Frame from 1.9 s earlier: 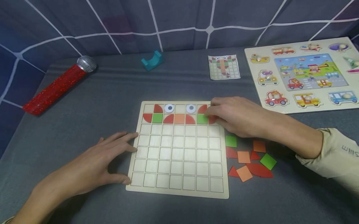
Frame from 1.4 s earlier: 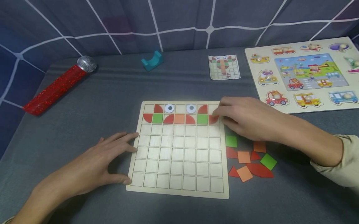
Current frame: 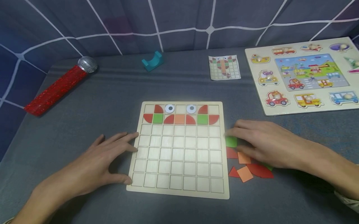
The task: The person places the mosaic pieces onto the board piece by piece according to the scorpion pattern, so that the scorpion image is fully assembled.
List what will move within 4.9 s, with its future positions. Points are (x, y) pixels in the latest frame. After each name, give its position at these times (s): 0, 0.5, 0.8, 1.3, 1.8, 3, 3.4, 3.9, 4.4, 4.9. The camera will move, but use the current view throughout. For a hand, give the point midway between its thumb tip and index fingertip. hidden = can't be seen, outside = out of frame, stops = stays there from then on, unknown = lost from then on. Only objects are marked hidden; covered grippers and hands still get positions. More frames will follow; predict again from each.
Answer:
green square tile: (231, 141) (232, 139) (222, 136) (185, 132) (170, 129) stops
right hand: (230, 145) (231, 144) (222, 140) (185, 131) (170, 129) (167, 133) (171, 131) (203, 133) (238, 152) (239, 164)

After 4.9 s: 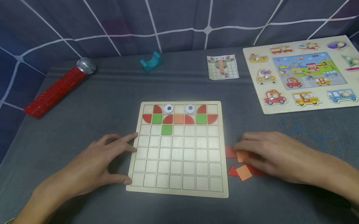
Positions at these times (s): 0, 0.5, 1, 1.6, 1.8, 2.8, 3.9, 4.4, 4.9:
orange square tile: (242, 156) (241, 151) (241, 148) (209, 136) (193, 132) (177, 130) stops
right hand: (238, 163) (236, 157) (238, 155) (208, 140) (193, 135) (177, 131) (186, 130) (226, 142) (253, 157)

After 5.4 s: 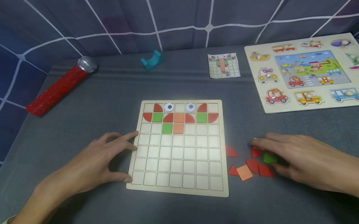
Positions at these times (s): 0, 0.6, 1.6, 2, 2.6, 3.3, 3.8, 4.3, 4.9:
green square tile: (270, 158) (272, 157) (218, 138) (192, 130) stops
right hand: (260, 159) (265, 157) (217, 141) (194, 133) (191, 131) (193, 131) (213, 136) (223, 155) (226, 158)

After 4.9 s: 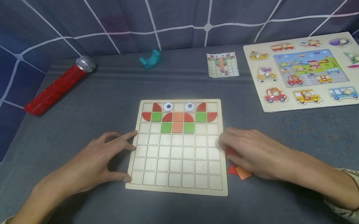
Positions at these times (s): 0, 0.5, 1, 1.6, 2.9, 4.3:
red quarter-circle tile: (231, 151) (230, 151) (229, 146) hidden (165, 139) (165, 139)
right hand: (225, 157) (224, 154) (225, 148) (217, 150) (167, 143) (165, 144)

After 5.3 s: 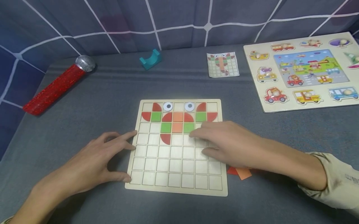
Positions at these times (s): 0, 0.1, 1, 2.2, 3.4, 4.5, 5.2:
orange square tile: (243, 173) (243, 173) (244, 171) (231, 156) (175, 140) stops
right hand: (196, 145) (204, 148) (236, 169) (229, 159) (175, 141) (176, 141) (215, 151)

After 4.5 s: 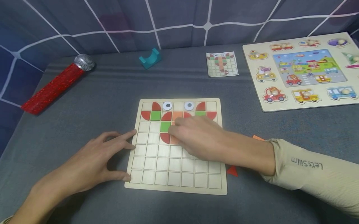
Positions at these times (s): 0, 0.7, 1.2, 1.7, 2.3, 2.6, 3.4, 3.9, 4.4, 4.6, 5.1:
red quarter-circle tile: (253, 166) (253, 166) (253, 166) (255, 167) (254, 163) (241, 159) (201, 147) (189, 134) (189, 136) stops
right hand: (175, 141) (215, 150) (242, 170) (247, 170) (251, 164) (247, 168) (200, 151) (186, 140) (188, 140) stops

